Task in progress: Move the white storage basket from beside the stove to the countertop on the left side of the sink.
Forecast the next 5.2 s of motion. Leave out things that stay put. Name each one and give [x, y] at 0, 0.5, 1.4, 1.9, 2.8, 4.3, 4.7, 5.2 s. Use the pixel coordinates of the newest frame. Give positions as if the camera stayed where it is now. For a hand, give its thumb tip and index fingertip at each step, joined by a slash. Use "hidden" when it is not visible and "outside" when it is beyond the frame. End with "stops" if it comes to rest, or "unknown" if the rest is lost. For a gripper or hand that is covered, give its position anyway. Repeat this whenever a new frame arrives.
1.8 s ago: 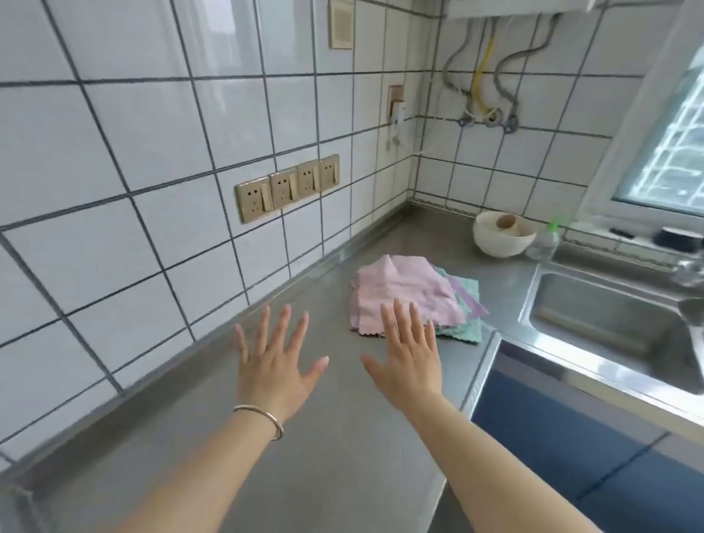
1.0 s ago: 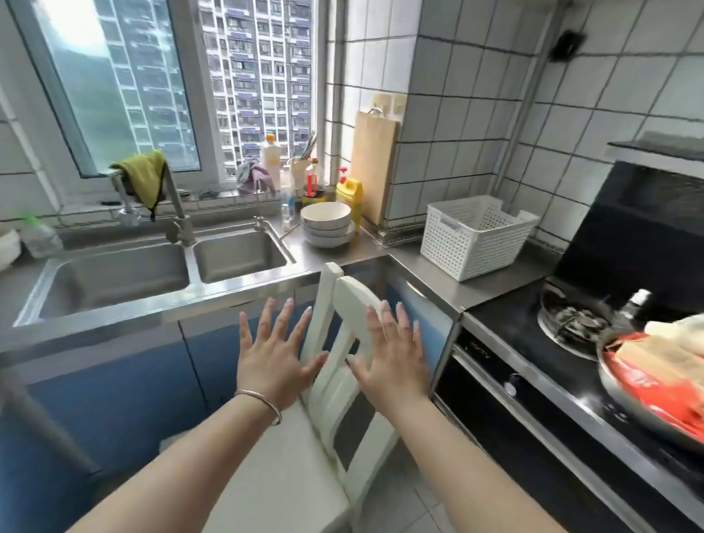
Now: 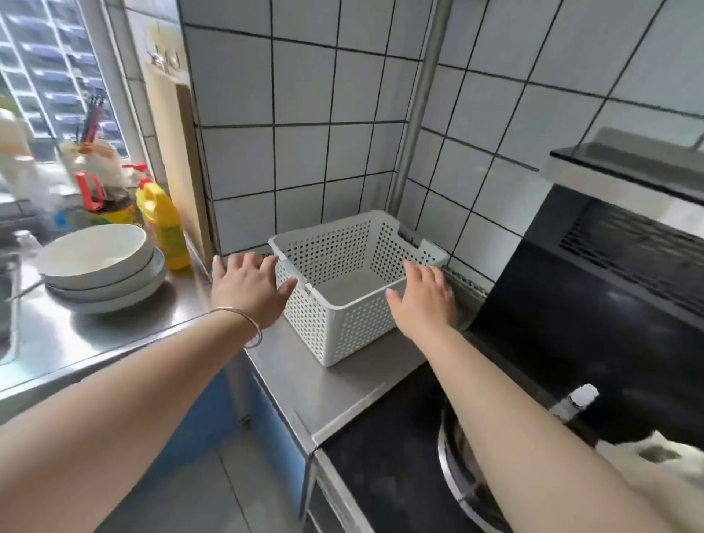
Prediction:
white perforated storage basket: [354, 284] [352, 282] [270, 263] outside hidden hidden hidden hidden
left hand: [295, 275]/[274, 252] [298, 262]/[277, 268] [133, 232]/[141, 263] unknown
right hand: [391, 286]/[410, 255] [408, 242]/[416, 228] [342, 192]/[350, 208] outside unknown

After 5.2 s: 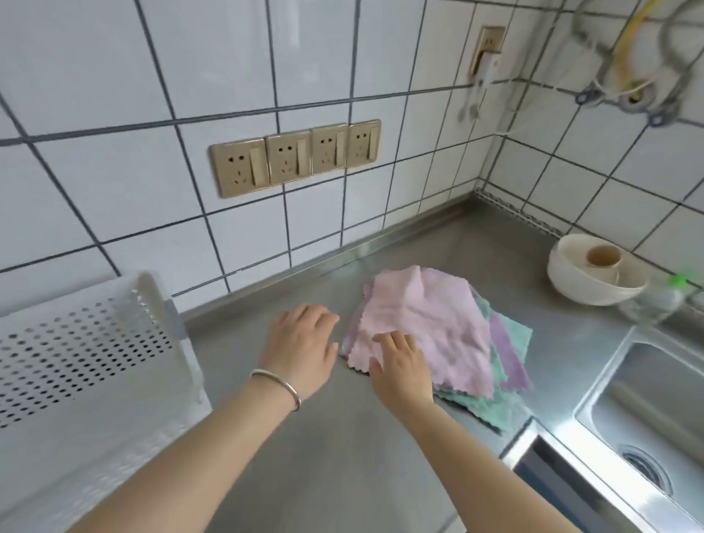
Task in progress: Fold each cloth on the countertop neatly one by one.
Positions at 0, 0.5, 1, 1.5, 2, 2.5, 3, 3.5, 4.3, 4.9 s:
pink and green cloth: [427, 324] [427, 324] [436, 322] [405, 297] [351, 325] [374, 488] [369, 479] [363, 475] [358, 471] [355, 480]
left hand: [331, 352]/[333, 330] [422, 415]/[417, 379] [405, 384]/[414, 363] [369, 268]/[354, 280] [256, 373]/[294, 367] outside [279, 504]/[281, 510] [266, 490]/[264, 508] [382, 502]/[353, 475] [379, 427]/[367, 429]
right hand: [376, 361]/[376, 347] [456, 384]/[446, 379] [488, 367]/[467, 359] [483, 241]/[485, 249] [434, 282]/[437, 298] [464, 470]/[473, 480] [427, 417]/[425, 430] [411, 401]/[417, 417] [427, 447]/[433, 430] [406, 476]/[404, 465]

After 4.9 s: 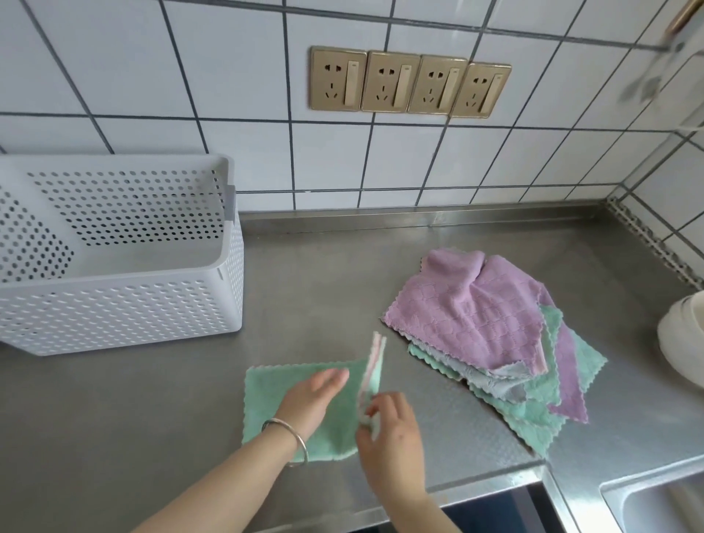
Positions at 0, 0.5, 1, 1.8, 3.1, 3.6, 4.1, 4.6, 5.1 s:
pink and green cloth: [319, 409] [286, 408] [290, 409] [289, 399] [288, 278] stops
purple and gray cloth: [471, 310] [471, 310] [471, 310] [471, 310] [471, 310] [482, 303] [499, 279] [410, 275] [341, 328]
left hand: [355, 372]/[350, 374] [249, 406]/[256, 400] [256, 391]/[253, 398] [288, 417]/[270, 379] [402, 357]/[414, 336] [431, 355]/[442, 340] [468, 267]/[454, 277] [356, 177]/[371, 182] [231, 367]/[258, 362]
right hand: [365, 430]/[367, 420] [293, 445]/[296, 408] [292, 460]/[300, 415] [291, 447]/[299, 386] [448, 361]/[447, 346] [499, 374]/[497, 365] [534, 317]/[536, 322] [518, 245]/[538, 249] [445, 341]/[445, 345]

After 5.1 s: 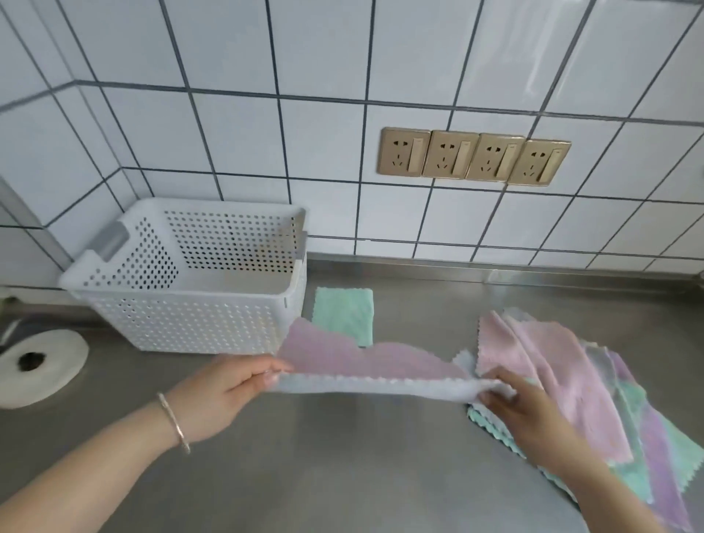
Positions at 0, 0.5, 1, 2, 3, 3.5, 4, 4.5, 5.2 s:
purple and gray cloth: [380, 368] [369, 477] [369, 456] [377, 450] [329, 443] [331, 445] [310, 439] [226, 413] [211, 413]
left hand: [287, 379]/[306, 381] [288, 507]/[292, 530] [297, 412]/[302, 420] [347, 423]/[343, 405] [308, 418]/[311, 425] [299, 424]/[287, 411] [270, 426]/[270, 403] [188, 406]/[187, 391] [416, 383]/[422, 364]
right hand: [480, 399]/[478, 402] [459, 528]/[447, 525] [441, 431]/[438, 439] [446, 432]/[462, 429] [316, 486]/[318, 447] [326, 488]/[337, 427] [298, 474]/[312, 426] [201, 440]/[220, 394] [496, 412]/[508, 391]

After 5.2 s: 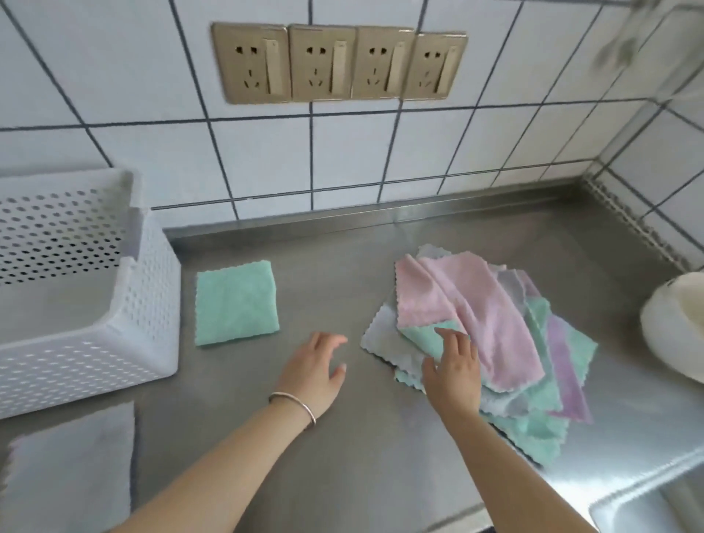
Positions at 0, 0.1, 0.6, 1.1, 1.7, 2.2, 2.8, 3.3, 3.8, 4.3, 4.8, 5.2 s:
pink and green cloth: [468, 313] [468, 313] [472, 308] [365, 320] [284, 379] [307, 472] [310, 445] [309, 444] [306, 440] [271, 439] [260, 443] [266, 443]
left hand: [340, 361]/[345, 337] [382, 352]/[386, 331] [434, 353]/[441, 346] [320, 265]/[301, 269] [147, 464]/[146, 460] outside [208, 419]/[204, 421] [216, 411]/[202, 424] [340, 478]/[328, 436] [296, 401]/[268, 434] [220, 428]/[222, 439] [230, 432]/[210, 434]
right hand: [429, 364]/[438, 339] [449, 361]/[470, 342] [481, 366]/[477, 353] [498, 265]/[492, 268] [402, 381]/[399, 401] [400, 482]/[408, 495] [387, 403]/[382, 416] [388, 392]/[400, 406] [380, 462]/[395, 453] [283, 503]/[278, 479] [262, 491]/[268, 441] [269, 493]/[276, 443]

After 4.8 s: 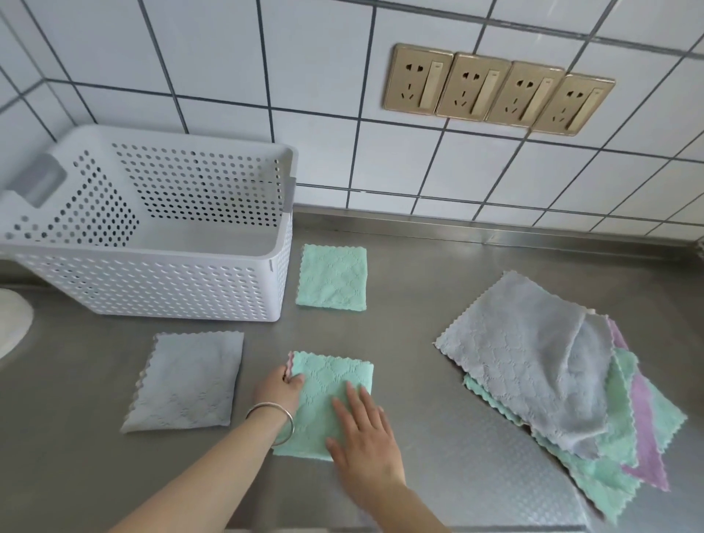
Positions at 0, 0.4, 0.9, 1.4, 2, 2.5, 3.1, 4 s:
pink and green cloth: [327, 402] [330, 404] [336, 396] [341, 272] [331, 270] stops
purple and gray cloth: [533, 354] [533, 354] [533, 354] [533, 354] [533, 354] [533, 354] [546, 351] [476, 325]
left hand: [301, 377]/[301, 387] [307, 383]/[290, 380] [305, 371]/[294, 386] [317, 266]/[313, 241] [343, 294]/[344, 256] [452, 399]/[478, 377] [506, 347]/[503, 355] [456, 215]/[457, 221]
right hand: [329, 439]/[338, 400] [332, 444]/[342, 406] [363, 394]/[366, 399] [363, 266]/[367, 272] [391, 295]/[398, 286] [517, 422]/[524, 405] [523, 407]/[540, 419] [613, 290]/[621, 309]

